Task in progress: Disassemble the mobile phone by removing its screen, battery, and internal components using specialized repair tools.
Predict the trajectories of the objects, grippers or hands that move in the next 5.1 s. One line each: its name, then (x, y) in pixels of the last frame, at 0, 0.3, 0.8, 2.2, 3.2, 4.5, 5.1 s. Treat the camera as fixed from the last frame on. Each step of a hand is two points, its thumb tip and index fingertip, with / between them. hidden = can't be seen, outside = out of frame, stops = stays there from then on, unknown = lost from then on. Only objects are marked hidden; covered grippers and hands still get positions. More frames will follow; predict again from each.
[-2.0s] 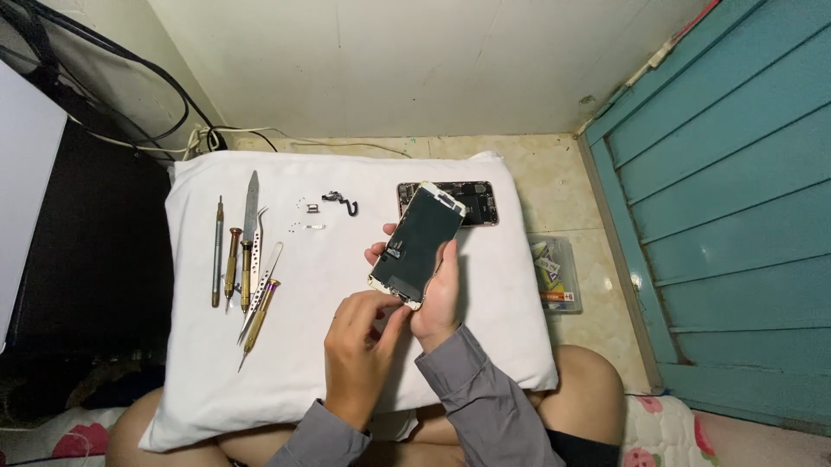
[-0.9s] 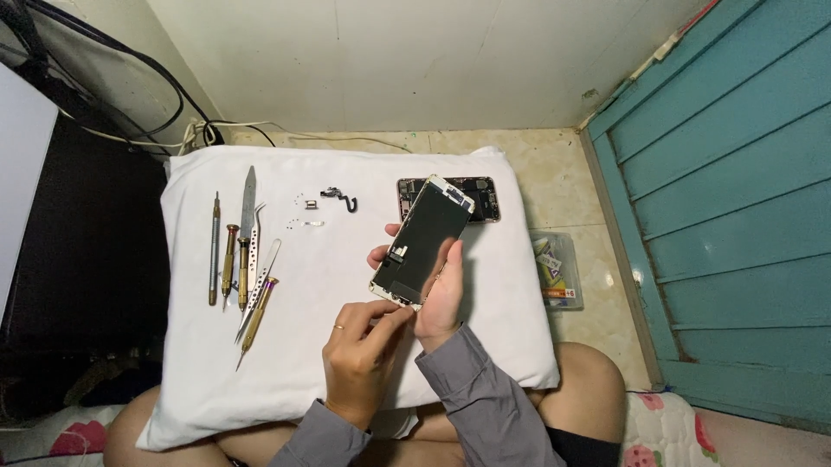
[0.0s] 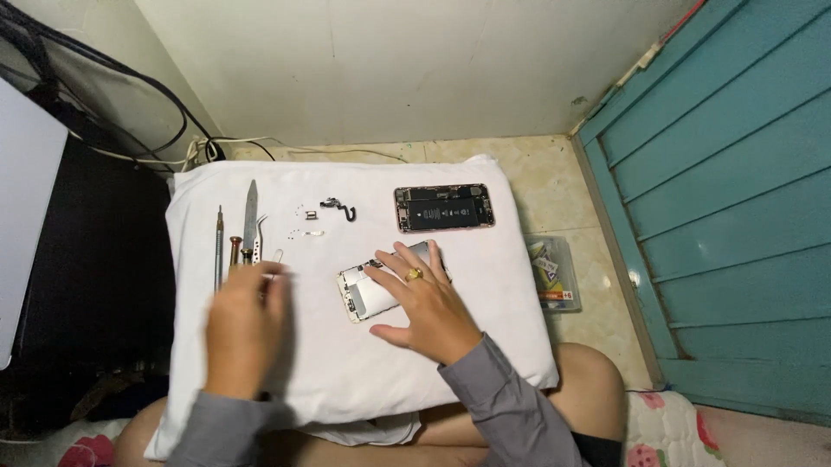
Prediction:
white-framed phone screen assembly: (391, 280) (393, 283) (394, 283) (397, 278) (401, 276) (406, 280) (404, 295)
straight perforated metal tweezers: (275, 261) (275, 261) (274, 272) (293, 292) (302, 295) (298, 293) (294, 282)
thin metal screen backplate: (387, 284) (386, 288) (388, 286) (393, 278) (401, 276) (406, 278) (400, 297)
left hand: (281, 281)/(280, 270) (265, 273)/(257, 273) (270, 278)/(257, 289) (303, 292)/(289, 297) (309, 297)/(298, 297) (305, 292)/(297, 293) (302, 285)/(312, 298)
right hand: (372, 334)/(366, 272) (377, 321)/(361, 271) (381, 311)/(355, 280) (379, 306)/(367, 276) (357, 307)/(362, 301) (362, 306)/(364, 295) (377, 332)/(370, 287)

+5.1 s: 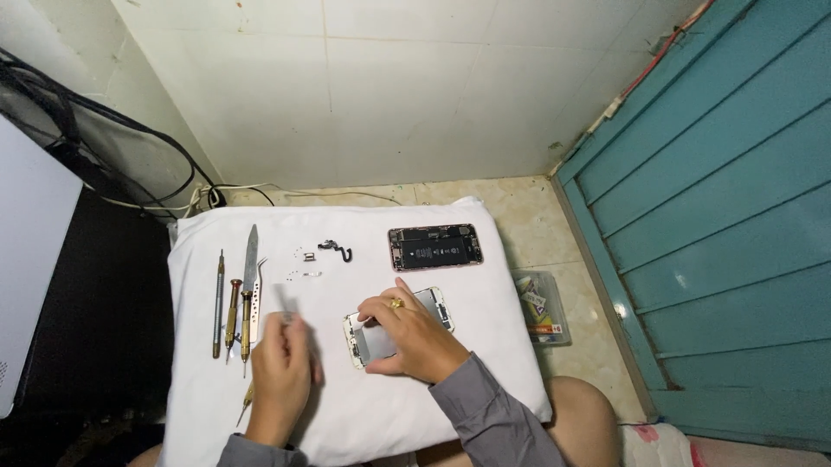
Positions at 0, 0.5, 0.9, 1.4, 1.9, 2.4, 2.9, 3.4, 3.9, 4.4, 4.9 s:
white-framed phone screen assembly: (396, 328) (383, 289) (414, 258) (420, 264) (430, 273) (434, 277) (434, 278) (440, 286) (444, 258) stops
straight perforated metal tweezers: (290, 318) (311, 325) (327, 311) (327, 325) (239, 394) (315, 403) (313, 404) (300, 402) (298, 377) stops
small home button with flex cable: hidden hidden (381, 326) (386, 337) (392, 338) (383, 336) (382, 336) (390, 349) (384, 304) (389, 300) (390, 309)
thin metal screen backplate: (392, 331) (385, 288) (415, 257) (422, 263) (431, 272) (435, 275) (435, 276) (441, 285) (445, 258) stops
left hand: (297, 321)/(307, 334) (330, 316)/(335, 340) (359, 311)/(363, 337) (362, 326)/(353, 346) (301, 389)/(268, 377) (344, 395)/(316, 381) (347, 391)/(319, 384) (348, 381)/(326, 376) (346, 345)/(314, 355) (358, 344)/(326, 350) (360, 351)/(331, 357)
right hand: (370, 366)/(363, 321) (428, 323)/(498, 282) (392, 319)/(407, 270) (404, 334)/(409, 268) (411, 335)/(416, 276) (401, 340)/(419, 271) (402, 341)/(422, 269) (415, 323)/(419, 269) (426, 280)/(430, 221) stops

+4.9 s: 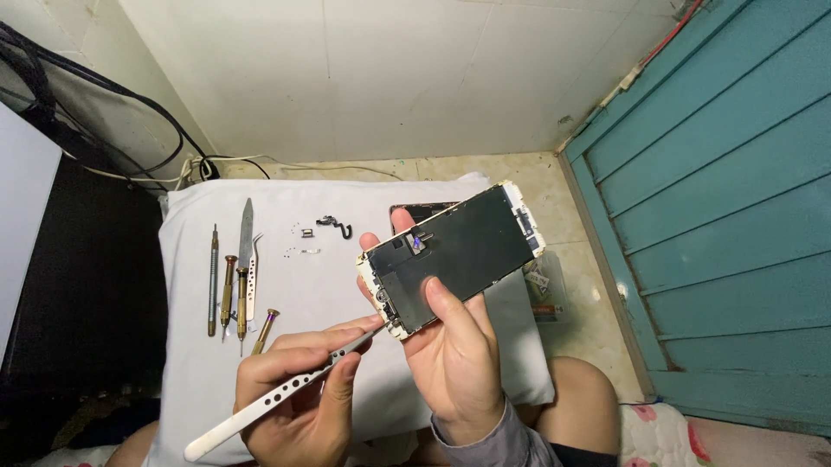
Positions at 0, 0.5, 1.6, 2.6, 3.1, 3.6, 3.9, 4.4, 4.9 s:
white-framed phone screen assembly: (452, 257) (454, 267) (443, 271) (412, 285) (425, 273) (437, 271) stops
straight perforated metal tweezers: (291, 387) (308, 403) (302, 381) (322, 398) (326, 411) (320, 412) (321, 409) (312, 412) (314, 411)
small home button with flex cable: (387, 306) (390, 307) (386, 305) (381, 330) (385, 343) stops
thin metal screen backplate: (452, 257) (454, 265) (444, 270) (415, 281) (426, 271) (438, 270) stops
left hand: (353, 354)/(321, 361) (361, 369)/(331, 377) (352, 353)/(320, 357) (347, 412)/(334, 377) (363, 435)/(334, 405) (357, 419)/(326, 402) (361, 409)/(328, 403) (360, 403)/(328, 394) (368, 404)/(332, 393)
right hand: (431, 280)/(438, 214) (434, 283)/(436, 219) (427, 286)/(423, 227) (409, 294)/(390, 259) (413, 304)/(400, 243) (417, 304)/(406, 243) stops

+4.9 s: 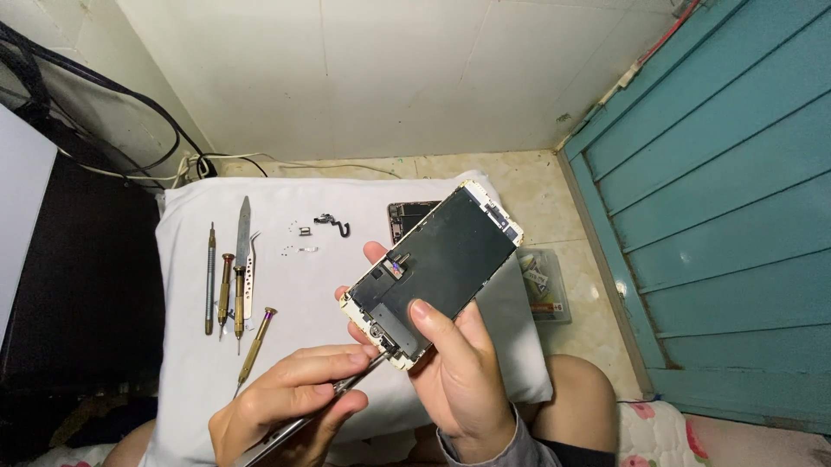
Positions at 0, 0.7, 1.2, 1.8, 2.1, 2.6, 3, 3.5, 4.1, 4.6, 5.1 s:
white-framed phone screen assembly: (432, 274) (434, 274) (436, 272) (435, 272) (435, 272) (433, 277) (430, 280) (414, 259) stops
straight perforated metal tweezers: (312, 411) (303, 412) (298, 410) (294, 410) (292, 410) (311, 419) (340, 393) (271, 342) (318, 307) (304, 296) (300, 293)
small home button with flex cable: (383, 341) (384, 338) (381, 333) (386, 337) (386, 339) (386, 342) (386, 342) (376, 306) (374, 301) (373, 305) (364, 303)
thin metal screen backplate: (434, 272) (436, 273) (437, 271) (436, 271) (437, 271) (434, 276) (431, 279) (415, 258) stops
left hand: (365, 404)/(329, 393) (362, 400)/(324, 389) (365, 395)/(328, 386) (365, 392)/(329, 382) (364, 386)/(327, 381) (367, 406)/(340, 389) (363, 423)/(341, 400) (248, 325)/(287, 334) (317, 293)/(348, 294) (306, 285)/(306, 283) (303, 283)/(303, 282)
right hand: (414, 302)/(410, 242) (400, 323)/(408, 247) (385, 341)/(406, 244) (406, 320)/(402, 252) (408, 312)/(401, 251) (410, 314)/(403, 251) (416, 309)/(402, 260) (403, 279)/(394, 239) (405, 268)/(390, 236) (405, 274)/(385, 244) (409, 275)/(387, 247)

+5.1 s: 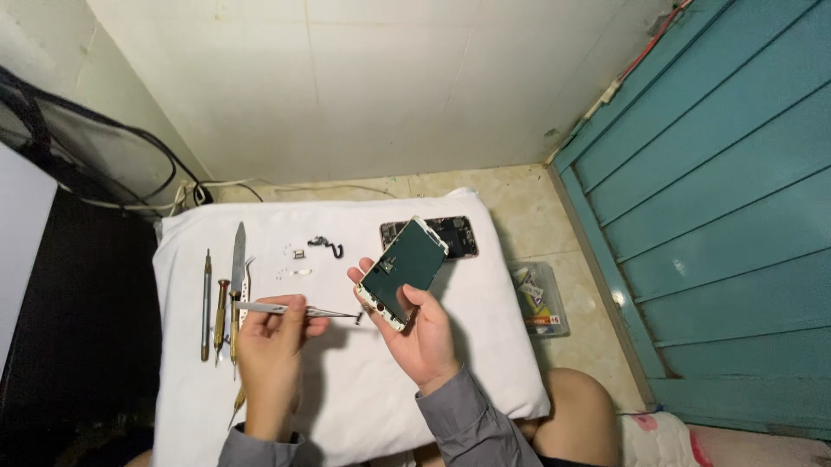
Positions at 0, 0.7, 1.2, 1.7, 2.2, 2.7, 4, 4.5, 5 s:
white-framed phone screen assembly: (401, 272) (397, 282) (389, 289) (369, 296) (359, 313) (360, 320) (357, 323) (358, 323) (352, 337)
straight perforated metal tweezers: (296, 310) (272, 264) (267, 346) (355, 340) (251, 277) (271, 262) (272, 257) (275, 258) (267, 306)
small home button with flex cable: (358, 318) (324, 269) stops
thin metal screen backplate: (403, 271) (397, 282) (389, 288) (369, 293) (359, 313) (360, 320) (357, 323) (357, 325) (352, 337)
left hand: (299, 300)/(299, 300) (282, 253)/(275, 256) (257, 327)/(279, 337) (364, 345)/(365, 345) (284, 279)/(280, 270) (283, 264)/(263, 253) (281, 259)/(265, 248) (285, 260)/(274, 249) (260, 289)/(287, 285)
right hand: (402, 289)/(379, 263) (394, 301)/(377, 270) (418, 279)/(350, 301) (397, 285)/(341, 303) (388, 296)/(330, 333) (387, 301)/(327, 327) (384, 304)/(326, 332) (385, 301)/(326, 327) (359, 351)/(337, 289)

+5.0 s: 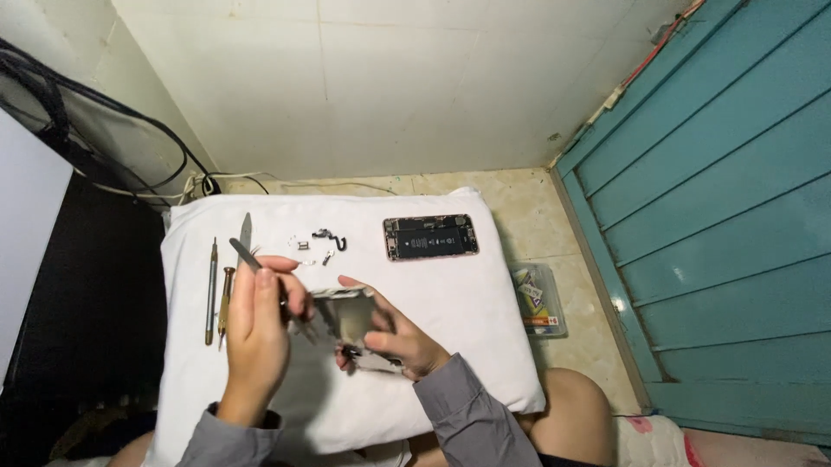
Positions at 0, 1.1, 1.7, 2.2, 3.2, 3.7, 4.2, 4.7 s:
white-framed phone screen assembly: (353, 326) (373, 323) (372, 330) (367, 332) (364, 303) stops
thin metal screen backplate: (353, 326) (367, 320) (367, 322) (362, 323) (357, 307) stops
left hand: (266, 272)/(292, 270) (358, 279)/(370, 258) (349, 261)/(364, 258) (336, 364)/(349, 276) (345, 339)/(337, 284) (349, 332)/(341, 278) (347, 327)/(340, 274) (352, 334)/(339, 280)
right hand: (360, 339)/(340, 278) (367, 322)/(347, 304) (366, 320)/(334, 313) (369, 291)/(354, 274) (395, 337)/(376, 269) (395, 336)/(376, 264) stops

